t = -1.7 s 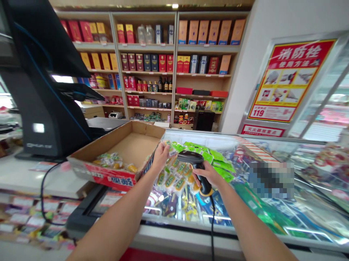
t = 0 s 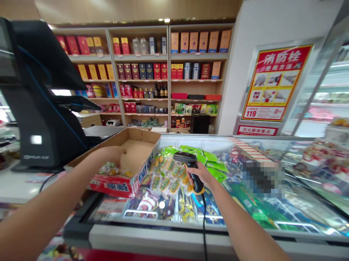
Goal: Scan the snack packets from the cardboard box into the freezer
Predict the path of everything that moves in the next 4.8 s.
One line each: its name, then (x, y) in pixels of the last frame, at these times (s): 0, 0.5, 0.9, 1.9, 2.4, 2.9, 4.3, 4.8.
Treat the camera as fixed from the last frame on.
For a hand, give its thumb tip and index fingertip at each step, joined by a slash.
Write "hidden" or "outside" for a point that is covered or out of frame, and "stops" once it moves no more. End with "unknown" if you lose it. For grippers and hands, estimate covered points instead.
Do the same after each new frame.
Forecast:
small clear snack packet: hidden (125, 157) (141, 142) (167, 154) (167, 155) (166, 159) hidden hidden
left hand: (126, 160)/(125, 153) (124, 164)/(127, 157) (143, 146)/(137, 145) (170, 159)/(168, 150) (171, 159)/(169, 150) (164, 157)/(164, 151) unknown

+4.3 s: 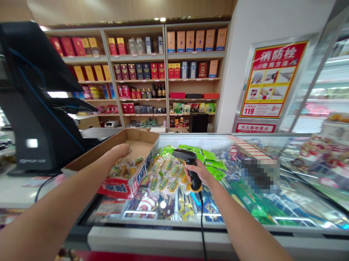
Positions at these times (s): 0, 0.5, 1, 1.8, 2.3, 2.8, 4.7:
small clear snack packet: hidden (161, 148) (165, 156) (166, 157) (159, 160) hidden hidden
right hand: (185, 166)/(184, 167) (186, 165)/(184, 165) (184, 169)/(183, 168) (184, 168)/(183, 168) (184, 166)/(183, 167) (185, 166)/(183, 166) (182, 172)/(185, 175)

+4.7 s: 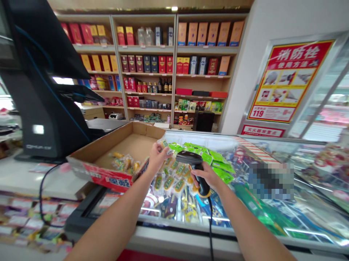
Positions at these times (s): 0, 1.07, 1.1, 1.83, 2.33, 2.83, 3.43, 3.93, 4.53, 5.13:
black and yellow barcode scanner: (197, 168) (197, 168) (198, 168) (199, 165) (198, 166) (198, 166) (202, 163) (199, 168) (199, 167) (202, 162)
small clear snack packet: (165, 148) (167, 148) (168, 148) (170, 158) hidden hidden hidden hidden hidden hidden
small clear snack packet: hidden hidden hidden hidden hidden (133, 147) (169, 152) (169, 157) (170, 157) (171, 150)
left hand: (169, 147)/(162, 148) (171, 151)/(167, 150) (171, 152)/(167, 151) (170, 152)/(168, 150) (134, 145)/(129, 144) (135, 140)/(131, 141) (173, 149)/(173, 149) (172, 153)/(174, 154) (174, 149)/(173, 157) (174, 151)/(174, 147)
right hand: (190, 171)/(193, 175) (191, 170)/(190, 170) (191, 170)/(190, 170) (192, 167)/(191, 167) (191, 167)/(191, 168) (191, 167)/(191, 168) (196, 163)/(193, 163) (195, 168)/(190, 167) (194, 168)/(191, 168) (197, 162)/(194, 161)

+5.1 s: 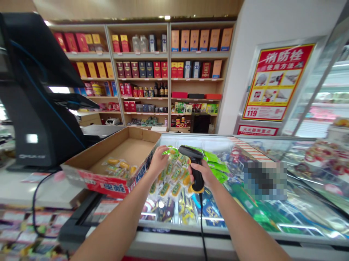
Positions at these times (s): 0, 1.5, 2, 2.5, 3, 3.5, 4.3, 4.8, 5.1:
black and yellow barcode scanner: (196, 163) (196, 163) (194, 166) (189, 171) (189, 172) (191, 169) (193, 166) stops
small clear snack packet: hidden (158, 145) (161, 154) (159, 157) (163, 159) (166, 157) hidden hidden hidden
small clear snack packet: hidden (113, 162) (113, 162) (113, 162) (113, 162) (113, 162) (113, 162) (126, 148) (145, 134)
left hand: (170, 154)/(169, 150) (158, 144)/(160, 144) (160, 147)/(162, 151) (160, 149)/(160, 154) (160, 149)/(159, 157) (167, 154)/(164, 160) (124, 153)/(127, 151) (123, 154)/(121, 151) (146, 135)/(150, 132)
right hand: (190, 163)/(188, 163) (190, 164)/(188, 164) (188, 168)/(186, 167) (183, 175)/(187, 179) (183, 176)/(185, 177) (184, 172)/(185, 173) (187, 167)/(186, 168) stops

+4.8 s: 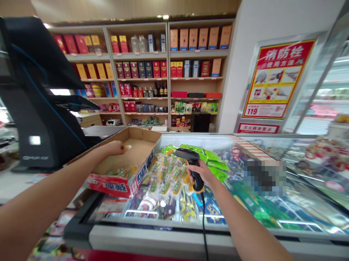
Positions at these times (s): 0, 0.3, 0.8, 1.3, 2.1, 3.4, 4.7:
small clear snack packet: (127, 148) (145, 134) (166, 153) (167, 151) (169, 153) hidden hidden
left hand: (124, 154)/(122, 151) (146, 135)/(150, 132) (169, 156)/(169, 151) (172, 159)/(171, 152) (171, 160)/(171, 155) (127, 177)/(120, 172) (162, 148)/(166, 147)

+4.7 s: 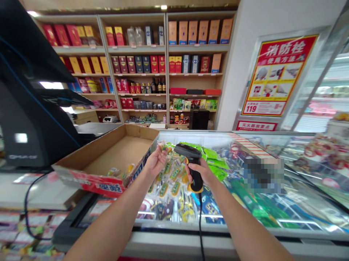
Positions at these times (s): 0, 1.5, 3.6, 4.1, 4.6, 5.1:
small clear snack packet: (162, 148) (170, 151) hidden hidden hidden hidden
left hand: (160, 146)/(163, 145) (171, 150)/(169, 149) unknown
right hand: (187, 165)/(185, 164) (192, 159)/(189, 157) (191, 159)/(188, 158) (186, 165)/(185, 164) stops

